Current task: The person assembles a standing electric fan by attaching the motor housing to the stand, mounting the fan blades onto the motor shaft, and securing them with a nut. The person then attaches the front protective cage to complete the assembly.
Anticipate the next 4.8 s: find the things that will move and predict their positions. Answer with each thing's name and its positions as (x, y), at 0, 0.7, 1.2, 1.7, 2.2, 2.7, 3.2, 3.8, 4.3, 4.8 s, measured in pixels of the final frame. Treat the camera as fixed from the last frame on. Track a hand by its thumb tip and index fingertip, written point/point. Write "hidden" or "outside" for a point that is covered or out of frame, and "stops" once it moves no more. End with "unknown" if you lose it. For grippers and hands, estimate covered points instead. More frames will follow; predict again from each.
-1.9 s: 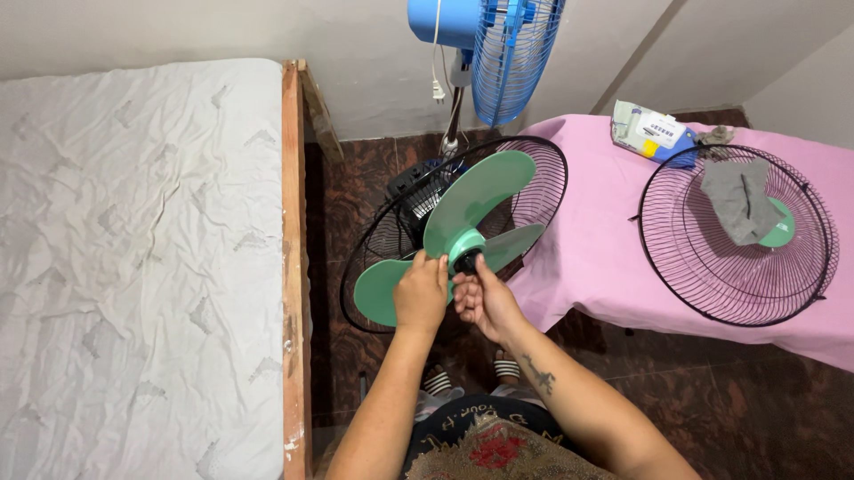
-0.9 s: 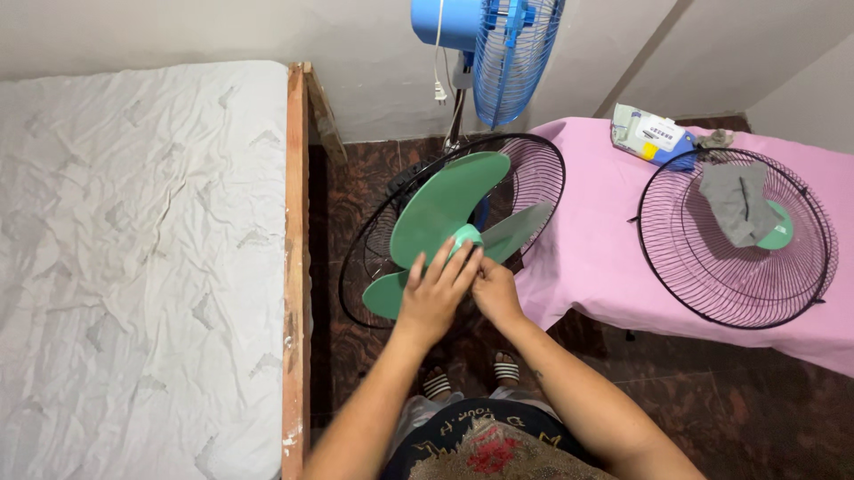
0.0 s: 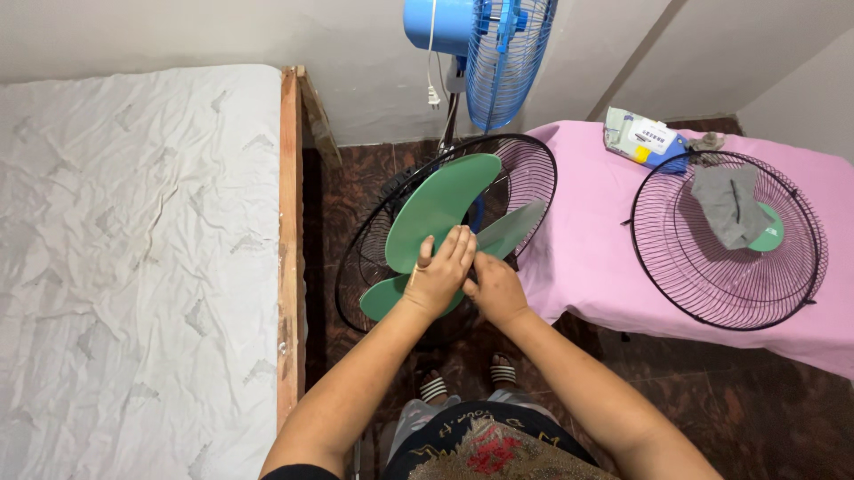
left hand: (462, 259)/(468, 233) (461, 260)/(469, 235) (461, 259)/(470, 234) (462, 261)/(470, 238) (463, 261)/(470, 236) (460, 264)/(470, 240) (463, 270)/(486, 240) (461, 267)/(484, 237) (464, 266)/(486, 236) (464, 286)/(482, 252)
right hand: (458, 280)/(475, 266) (472, 264)/(466, 288) (471, 258)/(463, 281) (473, 260)/(467, 280) (469, 256)/(467, 280) (468, 268)/(462, 289) (459, 254)/(456, 280) (455, 252)/(463, 284) (451, 264)/(458, 286) (465, 273)/(454, 285)

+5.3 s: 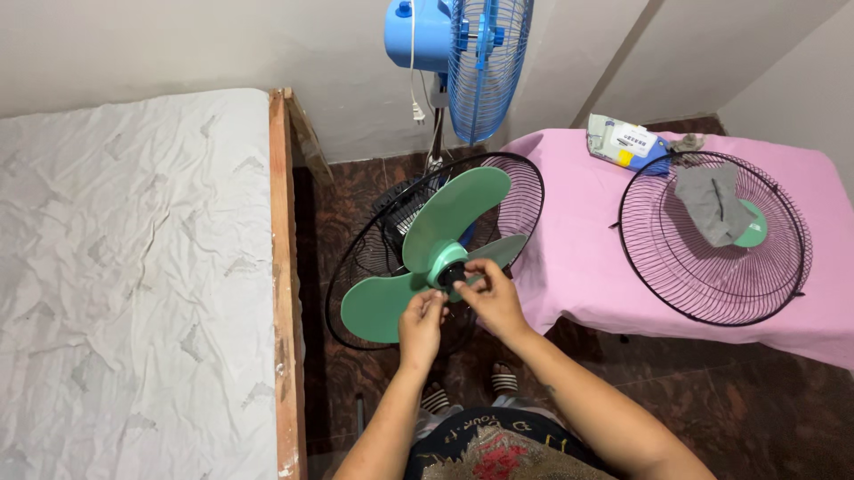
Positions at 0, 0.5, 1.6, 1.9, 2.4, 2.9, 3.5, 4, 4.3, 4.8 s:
black blade nut: (452, 276) (451, 274) (450, 278) (452, 280) (455, 277) (450, 276) (430, 265) stops
green fan blades: (444, 260) (443, 258) (442, 263) (445, 262) (445, 263) (442, 261) (418, 255) stops
black front cage with green cap: (714, 237) (714, 237) (714, 237) (714, 237) (714, 237) (714, 237) (714, 237) (714, 237) (767, 168) (761, 163)
gray cloth: (713, 201) (713, 201) (713, 201) (713, 201) (713, 201) (713, 201) (713, 201) (725, 149) (706, 155) (775, 147)
left hand: (438, 295)/(441, 292) (431, 275)/(455, 288) (429, 265)/(437, 298) (434, 261)/(437, 297) (442, 263)/(453, 281) (442, 274)/(464, 289) (530, 303)/(536, 306) (607, 260)/(602, 261) (630, 244)/(622, 243) (616, 226)/(610, 234)
right hand: (457, 286)/(465, 271) (441, 280)/(465, 272) (446, 292)/(459, 286) (445, 295)/(460, 285) (449, 301)/(456, 288) (452, 302)/(461, 274) (570, 293)/(575, 281) (682, 204)/(696, 176) (656, 222)/(663, 194) (736, 188)/(749, 168)

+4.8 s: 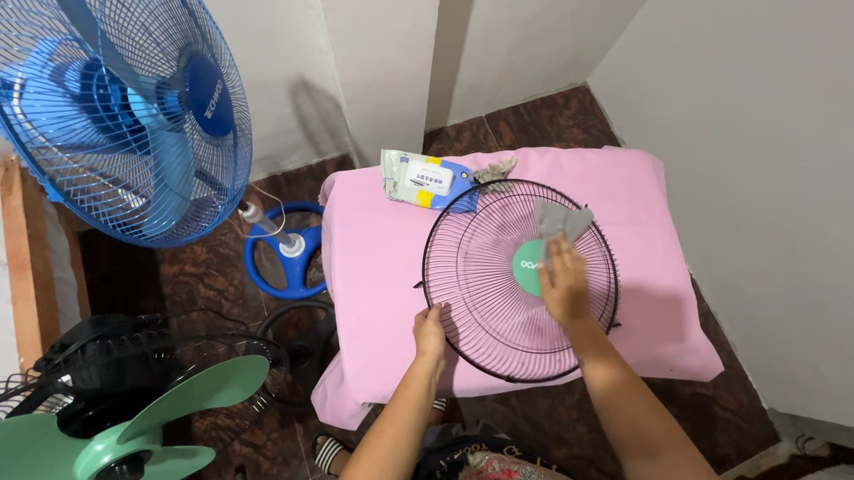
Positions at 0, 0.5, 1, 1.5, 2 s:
black front cage with green cap: (520, 280) (515, 287) (471, 283) (482, 306) (513, 318)
gray cloth: (560, 227) (564, 238) (591, 302) stops
left hand: (437, 304)/(438, 306) (415, 303)/(433, 301) (369, 285)/(395, 290) (364, 264)/(422, 263) (389, 339)/(407, 322)
right hand: (539, 262)/(552, 236) (583, 276)/(572, 258) (546, 256)/(554, 226) (428, 266)/(413, 226) (486, 233)/(499, 219)

